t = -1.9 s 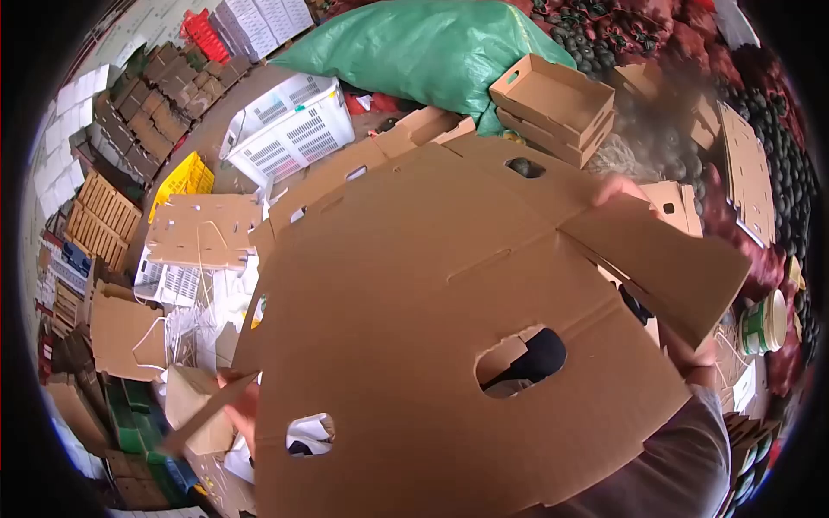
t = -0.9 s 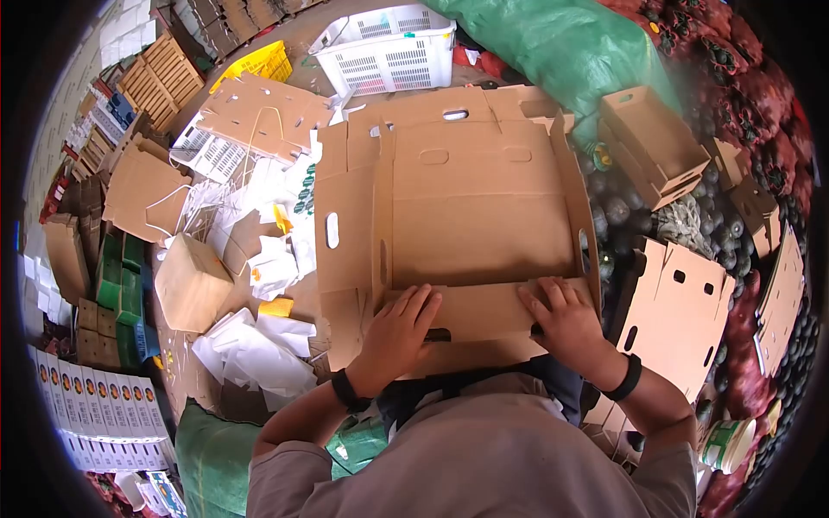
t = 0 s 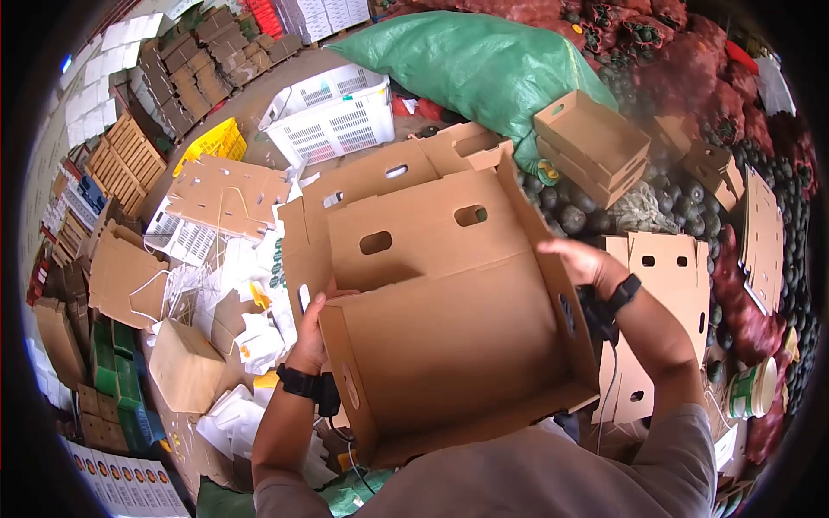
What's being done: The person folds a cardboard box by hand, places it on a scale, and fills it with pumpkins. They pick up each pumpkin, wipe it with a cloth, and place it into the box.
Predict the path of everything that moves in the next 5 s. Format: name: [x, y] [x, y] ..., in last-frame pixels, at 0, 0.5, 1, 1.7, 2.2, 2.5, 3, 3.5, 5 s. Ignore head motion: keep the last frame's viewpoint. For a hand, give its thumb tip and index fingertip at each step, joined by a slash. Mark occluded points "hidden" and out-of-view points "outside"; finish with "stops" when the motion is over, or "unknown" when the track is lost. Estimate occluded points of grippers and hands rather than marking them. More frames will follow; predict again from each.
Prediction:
brown cardboard tray box: [453, 337] [457, 341] [462, 363] [653, 188] [663, 222] stops
brown cardboard tray box: [376, 175] [376, 175] [376, 175] [376, 175] [417, 273] [420, 260] [443, 252] [448, 293] [420, 278]
left hand: [323, 297]/[345, 286] [337, 303]/[327, 282] [384, 325]/[390, 289] [293, 336]/[251, 318] [292, 328]/[309, 325] [254, 339]/[260, 331] [259, 336]/[253, 286] [254, 339]/[276, 340] [412, 401]/[417, 378]
right hand: [541, 243]/[530, 222] [524, 246]/[518, 206] [492, 285]/[483, 266] [651, 239]/[644, 241] [501, 290]/[514, 258] [546, 265]/[542, 254] [598, 234]/[585, 220] [625, 241]/[602, 261] [511, 355]/[499, 354]

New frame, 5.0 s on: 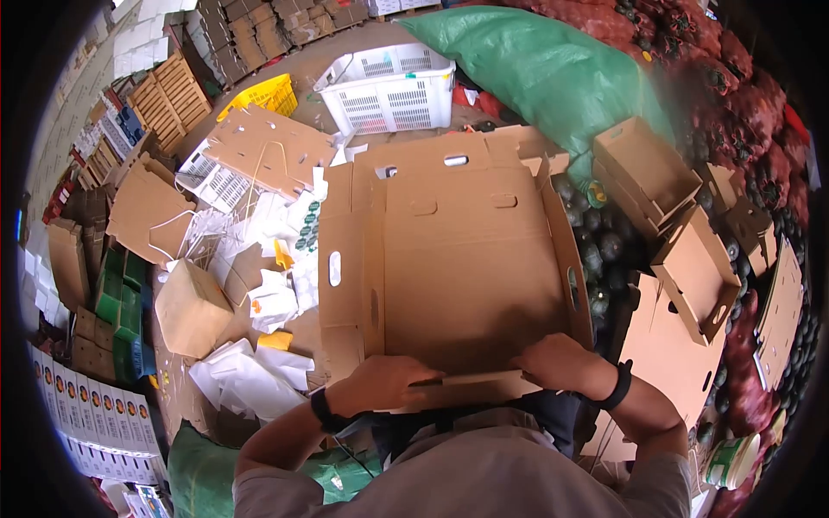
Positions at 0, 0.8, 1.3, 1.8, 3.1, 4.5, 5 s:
brown cardboard tray box: [466, 278] [478, 339] [489, 362] [501, 356] [513, 345] [638, 247] [713, 195]
brown cardboard tray box: [347, 259] [347, 259] [347, 259] [347, 259] [347, 259] [347, 259] [451, 276]
left hand: [424, 399]/[434, 377] [342, 280]/[349, 261] [413, 327]/[410, 290] [413, 263]/[423, 278] [378, 269]/[381, 257] [321, 242]/[316, 208] [325, 297]/[335, 297]
right hand: [532, 373]/[520, 369] [586, 273]/[577, 253] [539, 298]/[543, 273] [561, 240]/[554, 215] [587, 276]/[581, 254] [653, 262]/[657, 257] [534, 285]/[554, 262]

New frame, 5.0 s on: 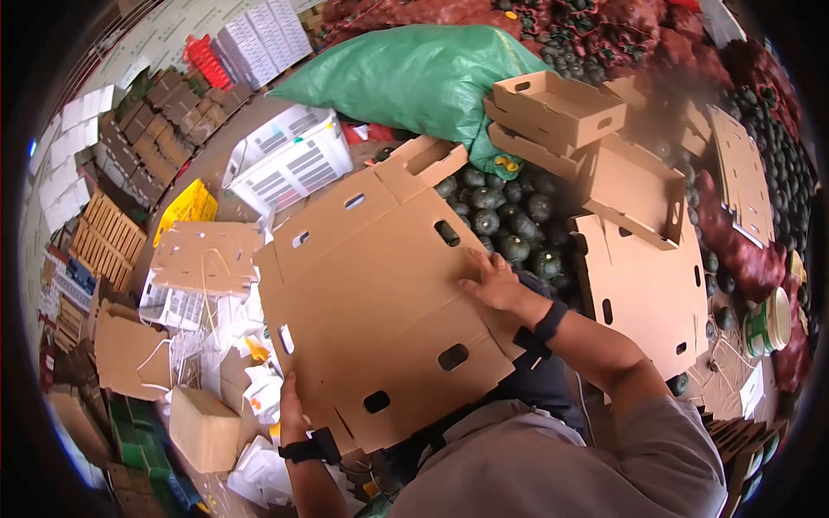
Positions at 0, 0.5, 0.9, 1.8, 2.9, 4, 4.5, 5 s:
brown cardboard tray box: [382, 311] [283, 233] [361, 277] [404, 323] [422, 346] [438, 377] [438, 374] [601, 134]
left hand: [291, 372]/[301, 369] [244, 413]/[210, 408] [230, 384]/[229, 350] [362, 404]/[360, 396] [308, 355]/[311, 324] [365, 381]/[355, 326] [362, 342]/[353, 295] [274, 394]/[275, 391]
right hand: [460, 284]/[474, 254] [522, 226]/[527, 217] [567, 207]/[539, 183] [532, 302]/[533, 311] [485, 222]/[474, 199] [453, 310]/[417, 272] [464, 289]/[454, 278] [556, 211]/[563, 206]

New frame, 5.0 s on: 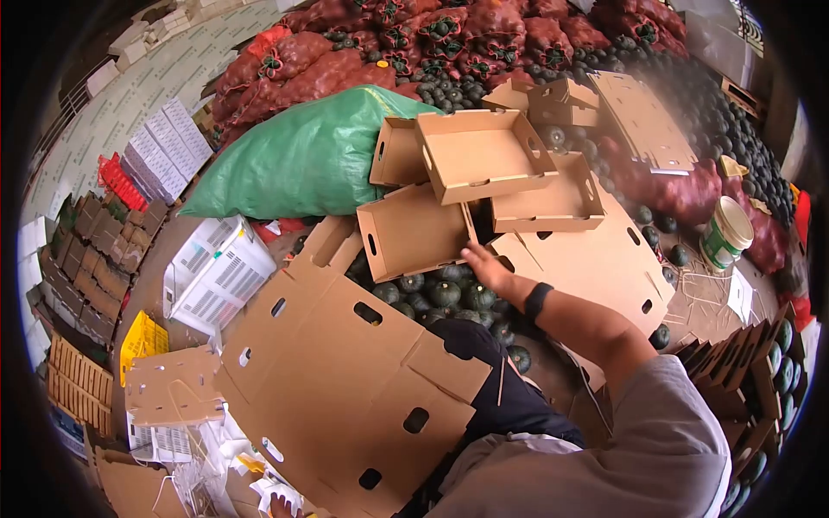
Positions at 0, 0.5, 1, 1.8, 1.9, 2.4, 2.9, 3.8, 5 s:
brown cardboard tray box: [343, 395] [332, 397] [328, 405] [361, 404] [367, 405] [388, 414] [364, 412] [368, 397] [395, 436]
left hand: [279, 501]/[280, 498] [263, 480]/[272, 470] [253, 509]/[261, 491] [253, 505]/[234, 485] [233, 504]/[217, 490] outside/[251, 509] outside [403, 501]/[398, 485] [273, 473]/[284, 463]
right hand: [461, 252]/[469, 241] [387, 349]/[382, 326] [402, 336]/[393, 320] [405, 297]/[390, 289] [421, 283]/[391, 290] [444, 269]/[436, 310] [493, 382]/[480, 370] [456, 431]/[449, 431] [393, 325]/[393, 342]

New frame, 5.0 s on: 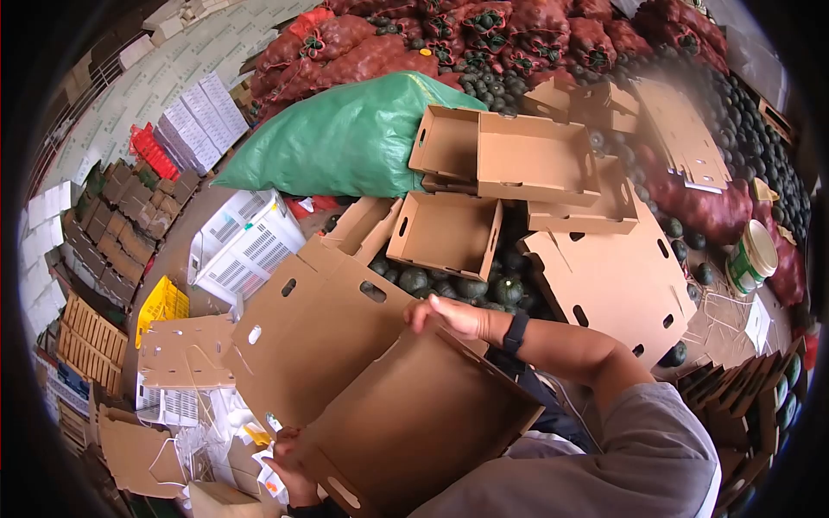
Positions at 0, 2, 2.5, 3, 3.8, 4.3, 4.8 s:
brown cardboard tray box: [408, 421] [578, 119] [578, 119] [578, 119] hidden hidden hidden
brown cardboard tray box: [317, 330] hidden hidden hidden [383, 382] [395, 387] [418, 410]

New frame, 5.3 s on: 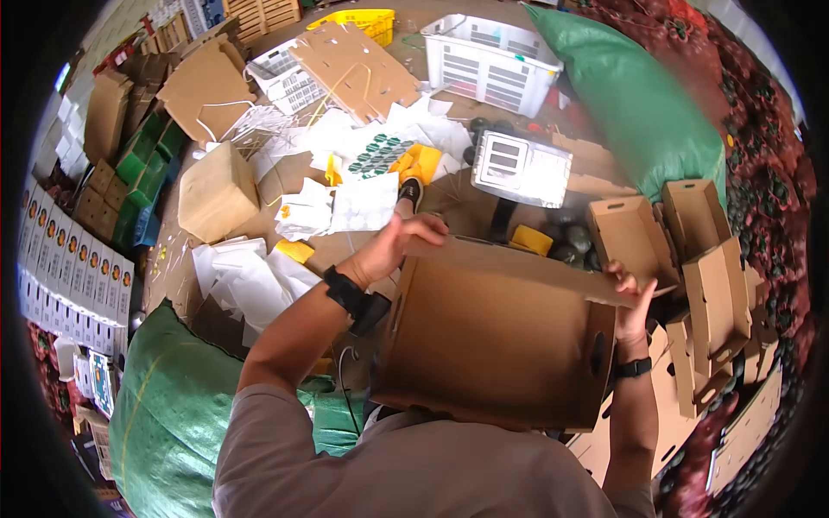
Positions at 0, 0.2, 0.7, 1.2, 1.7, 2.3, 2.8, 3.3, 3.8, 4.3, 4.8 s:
brown cardboard tray box: [719, 304] [719, 304] [719, 304] [719, 304] [719, 304] [719, 304] [719, 304] [719, 304] [697, 360] [706, 393] [709, 362]
brown cardboard tray box: [499, 337] [487, 344] [475, 326] [504, 176] [475, 294] [493, 288] [493, 288] [493, 288] [488, 293] [476, 291] [474, 285]
stack of flat cardboard sheets: [667, 414] [667, 414] [667, 414] [667, 414] [667, 414] [664, 406] [676, 427] [636, 442] stops
grey-green wiping cloth: hidden hidden hidden hidden hidden hidden [703, 314] [703, 314] [703, 314] [703, 314] [660, 331]
left hand: [426, 241]/[441, 215] [445, 291]/[470, 247] [427, 257]/[417, 246] [432, 142]/[416, 139] [460, 248]/[464, 240] [493, 300]/[494, 293] [486, 298]/[484, 295] [482, 306]/[481, 302] [487, 343]/[491, 323] [470, 330]/[471, 326] [461, 321]/[463, 320]
right hand: [634, 281]/[618, 271] [567, 301]/[577, 289] [595, 281]/[604, 251] [518, 472]/[517, 472] [583, 424]/[585, 422] [602, 409]/[595, 398] [658, 459]/[650, 438] [631, 443]/[624, 424] [633, 342]/[645, 343] [684, 347]/[687, 348] [700, 339]/[691, 327]

